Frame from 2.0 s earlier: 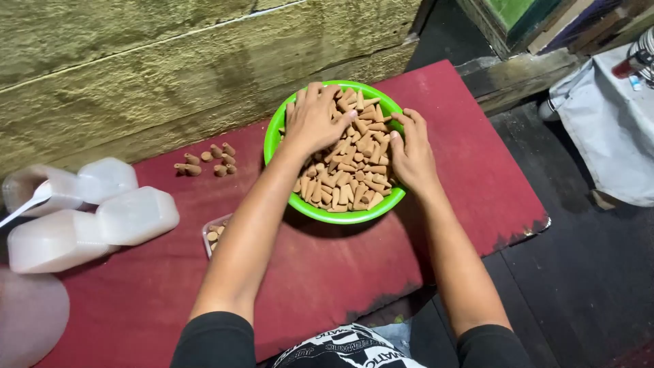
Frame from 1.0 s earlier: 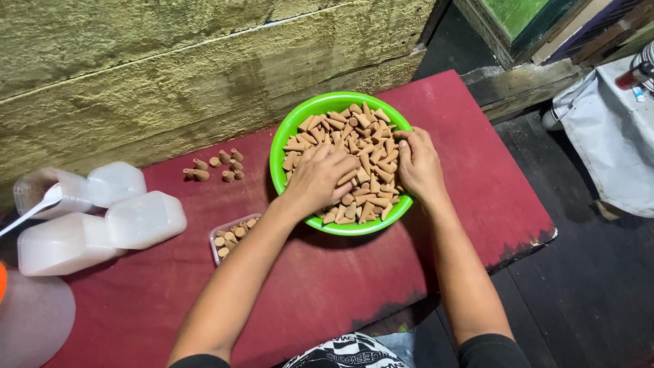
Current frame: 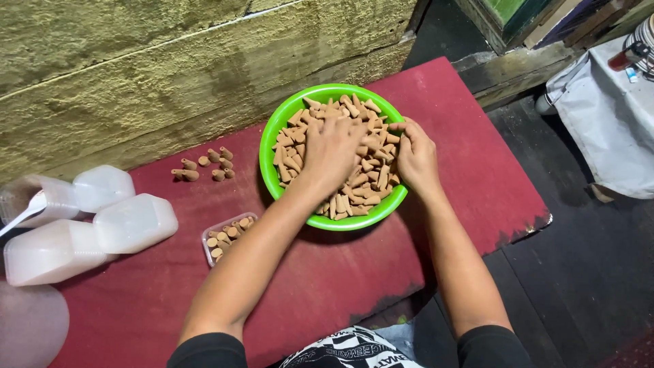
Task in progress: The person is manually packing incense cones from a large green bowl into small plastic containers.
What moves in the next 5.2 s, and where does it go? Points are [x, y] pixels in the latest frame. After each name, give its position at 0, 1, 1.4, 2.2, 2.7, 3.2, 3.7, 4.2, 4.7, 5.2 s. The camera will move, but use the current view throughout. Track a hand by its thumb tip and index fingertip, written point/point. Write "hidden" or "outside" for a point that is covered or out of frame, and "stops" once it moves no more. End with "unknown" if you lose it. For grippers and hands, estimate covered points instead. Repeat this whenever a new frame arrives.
small brown incense cone: hidden hidden hidden hidden hidden [266, 152] [216, 191] [206, 247] [213, 251] hidden
small brown incense cone: hidden hidden hidden hidden hidden hidden [334, 173] [243, 242] [239, 236] [234, 235]
left hand: [352, 154]/[364, 133] [266, 140]/[273, 132] [264, 139]/[274, 139] [308, 175]/[308, 165] [303, 181]/[308, 163] [281, 148]/[280, 142] [231, 188]/[232, 176] [209, 254]/[209, 238] [219, 255]/[216, 250] [210, 249]/[208, 247]
right hand: [408, 137]/[391, 127] [306, 171]/[299, 144] [307, 178]/[297, 159] [350, 164]/[344, 146] [346, 165]/[344, 150] [351, 159]/[347, 148] [333, 176]/[334, 167] [252, 247]/[241, 234] [246, 239]/[236, 232] [242, 230]/[238, 227]

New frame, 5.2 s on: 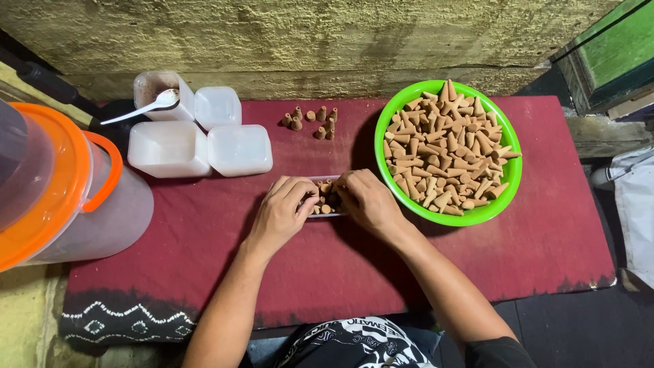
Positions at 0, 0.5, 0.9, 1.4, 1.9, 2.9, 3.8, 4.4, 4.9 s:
left hand: [315, 197]/[316, 194] [314, 199]/[314, 196] [314, 200]/[314, 197] [314, 206]/[314, 203] [315, 205]/[318, 199] [315, 202]/[318, 198] [338, 207]/[341, 205] [332, 190]/[332, 189] [336, 195]/[336, 195]
right hand: [341, 190]/[340, 186] [336, 192]/[337, 190] [337, 189]/[340, 188] [331, 205]/[332, 202] [327, 205]/[331, 202] [346, 197]/[344, 196] [361, 207]/[351, 199] [360, 205]/[351, 191] [359, 205]/[350, 192]

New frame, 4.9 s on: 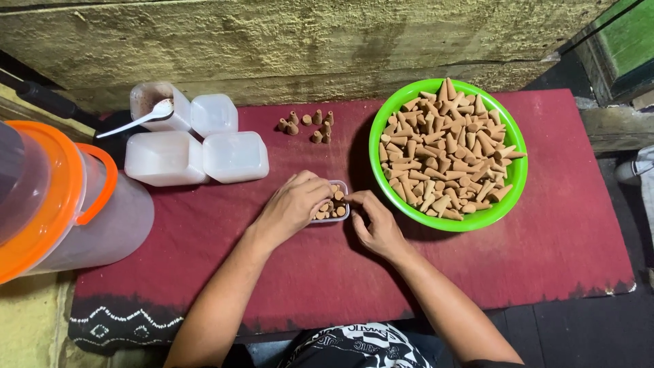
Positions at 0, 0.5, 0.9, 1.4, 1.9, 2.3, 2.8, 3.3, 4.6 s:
left hand: [329, 200]/[329, 199] [320, 198]/[324, 191] [311, 203]/[314, 199] [312, 199]/[314, 196] [315, 198]/[312, 195] [315, 199]/[307, 197] [313, 200]/[310, 196] [306, 204]/[313, 196] [311, 231]/[313, 196]
right hand: [352, 210]/[343, 197] [353, 208]/[343, 196] [329, 198]/[325, 189] [328, 203]/[333, 196] [329, 203]/[333, 195] [330, 200]/[332, 195] [327, 198]/[333, 202] [338, 207]/[325, 200] [343, 212]/[328, 202]

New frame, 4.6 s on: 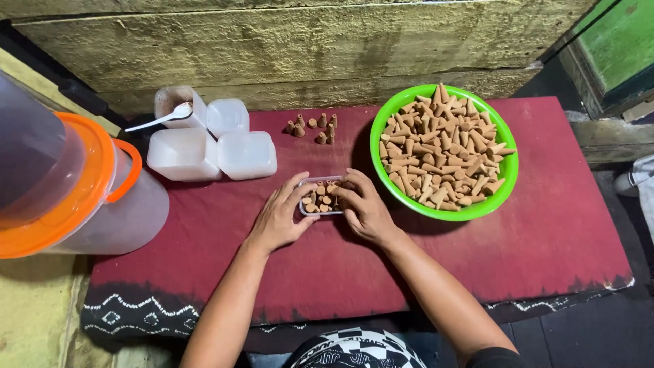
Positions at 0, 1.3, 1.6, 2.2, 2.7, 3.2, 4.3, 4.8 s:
small brown incense cone: hidden hidden hidden hidden hidden [446, 157] [339, 196] [334, 198]
left hand: [316, 220]/[318, 186] [307, 202]/[308, 199] [294, 204]/[280, 215] [367, 176]/[372, 175] [402, 161]/[403, 156] [386, 147]/[391, 144] [314, 201]/[317, 192] [314, 201]/[316, 196]
right hand: [347, 201]/[332, 191] [335, 217]/[328, 205] [338, 218]/[333, 214] [472, 181]/[470, 180] [474, 178]/[472, 175] [445, 160]/[447, 151] [345, 199]/[343, 190] [336, 201]/[338, 198]

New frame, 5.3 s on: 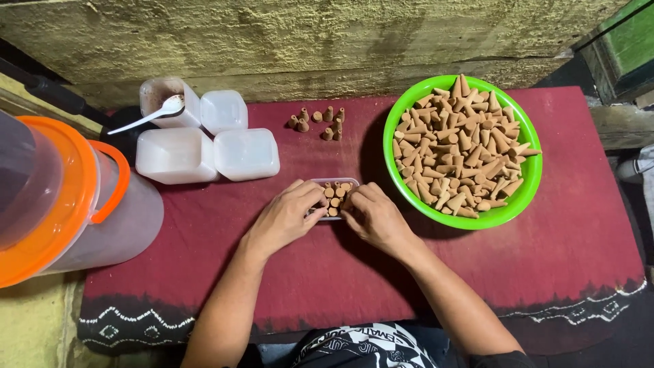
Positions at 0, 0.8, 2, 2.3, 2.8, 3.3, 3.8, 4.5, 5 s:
left hand: [323, 211]/[320, 208] [310, 211]/[312, 208] [307, 222]/[308, 220] [313, 224]/[310, 215] [308, 217]/[307, 214] [307, 217]/[307, 216] [307, 206]/[296, 210] [316, 212]/[315, 211] [330, 219]/[333, 194]
right hand: [344, 213]/[350, 212] [344, 209]/[343, 206] [323, 209]/[328, 202] [324, 210]/[330, 202] [326, 210]/[329, 202] [323, 210]/[328, 207] [347, 200]/[345, 198] [345, 218]/[338, 202] [345, 217]/[338, 195]

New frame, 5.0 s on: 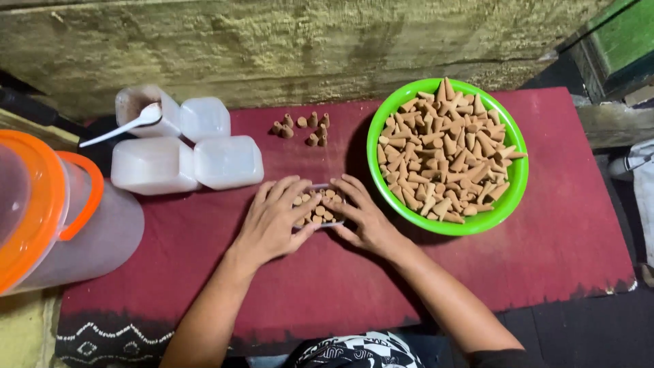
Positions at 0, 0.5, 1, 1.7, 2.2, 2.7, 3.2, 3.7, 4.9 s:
small brown incense cone: hidden hidden hidden hidden [421, 172] [329, 192] [310, 204] [305, 208] hidden
left hand: [315, 227]/[317, 201] [311, 228]/[319, 200] [343, 195]/[352, 189] [435, 190]/[440, 180] [420, 178]/[430, 162] [330, 200]/[322, 182] [298, 225]/[302, 203] [299, 234]/[301, 204] [303, 231]/[304, 206]
right hand: [329, 224]/[322, 202] [337, 228]/[327, 203] [444, 260]/[442, 262] [540, 206]/[528, 201] [508, 178]/[504, 165] [333, 198]/[329, 186] [312, 203]/[309, 196] [307, 210]/[308, 212] [341, 191]/[324, 188]

